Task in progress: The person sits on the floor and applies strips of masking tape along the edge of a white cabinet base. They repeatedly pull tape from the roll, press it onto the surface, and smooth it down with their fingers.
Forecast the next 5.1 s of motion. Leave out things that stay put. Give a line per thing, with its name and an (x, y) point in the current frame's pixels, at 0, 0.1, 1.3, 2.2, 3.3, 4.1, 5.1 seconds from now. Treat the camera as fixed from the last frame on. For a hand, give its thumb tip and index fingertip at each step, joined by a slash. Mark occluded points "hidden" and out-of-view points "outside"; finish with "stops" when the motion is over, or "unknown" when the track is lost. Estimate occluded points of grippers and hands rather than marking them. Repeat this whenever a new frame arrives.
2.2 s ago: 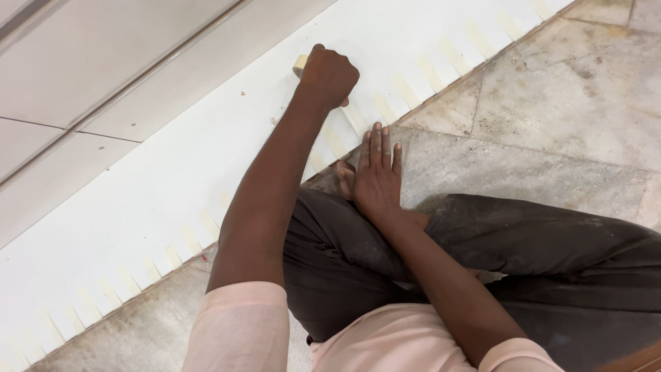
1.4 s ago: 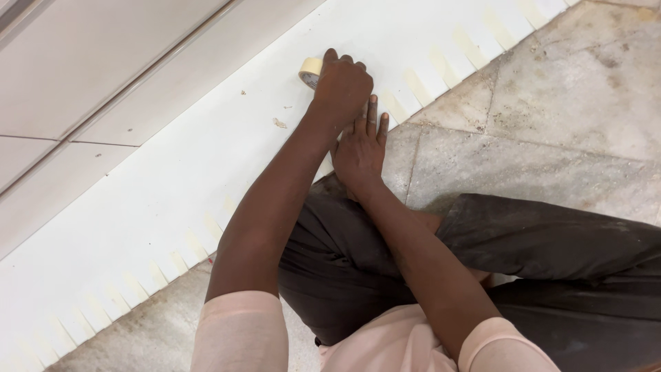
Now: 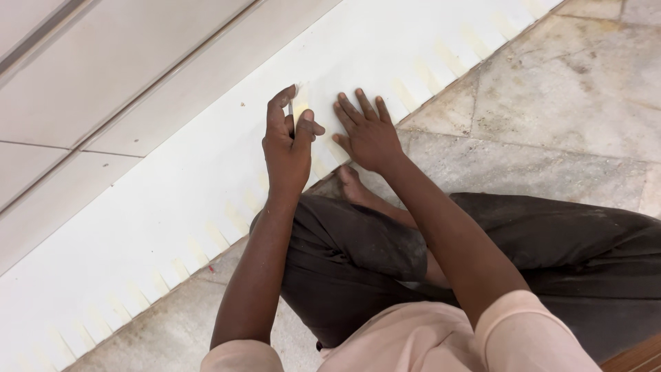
roll of cream masking tape: (299, 112) (301, 112) (318, 124) (346, 119) (389, 131) outside outside
left hand: (308, 113)/(293, 90) (311, 114)/(296, 91) (333, 122)/(315, 103) (361, 121)/(346, 99) (401, 142)/(390, 111) outside outside
right hand: (337, 137)/(340, 105) (335, 130)/(341, 96) (395, 86)/(428, 56) (438, 45)/(470, 18) (440, 119)/(436, 111) outside/(623, 359) outside

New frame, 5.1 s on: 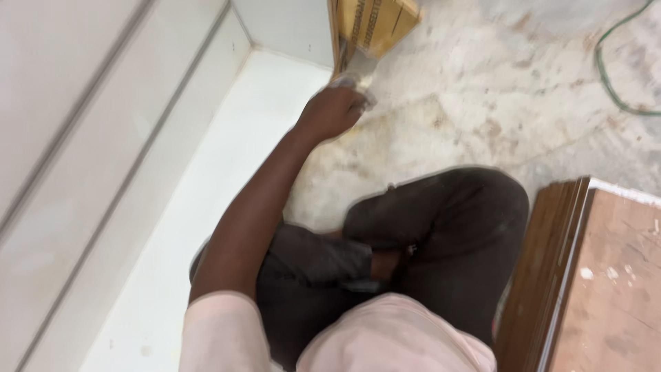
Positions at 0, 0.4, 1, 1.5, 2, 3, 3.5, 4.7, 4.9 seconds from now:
roll of cream masking tape: (353, 91) (259, 135) (265, 133) (265, 130) (262, 108) (253, 102) (254, 101) (298, 116) (302, 115)
left hand: (360, 103)/(366, 104) (295, 158)/(283, 133) (291, 161)/(286, 133) (291, 152)/(286, 132) (277, 121)/(263, 92) (267, 114)/(252, 86) (266, 112)/(249, 85) (314, 132)/(304, 103) (317, 130)/(309, 101)
right hand: (518, 324)/(521, 309) (397, 162)/(393, 144) (297, 127)/(314, 123) (329, 73)/(338, 74) (367, 72)/(364, 67) (293, 97)/(323, 74) (263, 88)/(274, 60) (344, 91)/(345, 57) (346, 87)/(347, 53)

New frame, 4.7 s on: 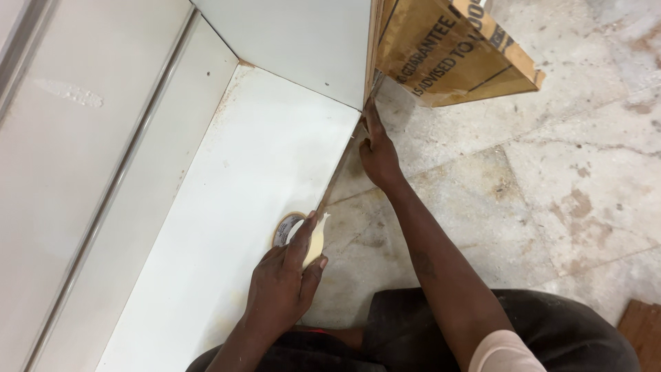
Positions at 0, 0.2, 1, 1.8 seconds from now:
roll of cream masking tape: (299, 238) (307, 234) (303, 232) (278, 147)
left hand: (324, 264)/(311, 216) (329, 257)/(317, 211) (326, 258)/(316, 211) (329, 175)/(308, 138)
right hand: (367, 147)/(372, 99) (370, 139)/(375, 90) (380, 122)/(385, 76) (383, 111)/(383, 92)

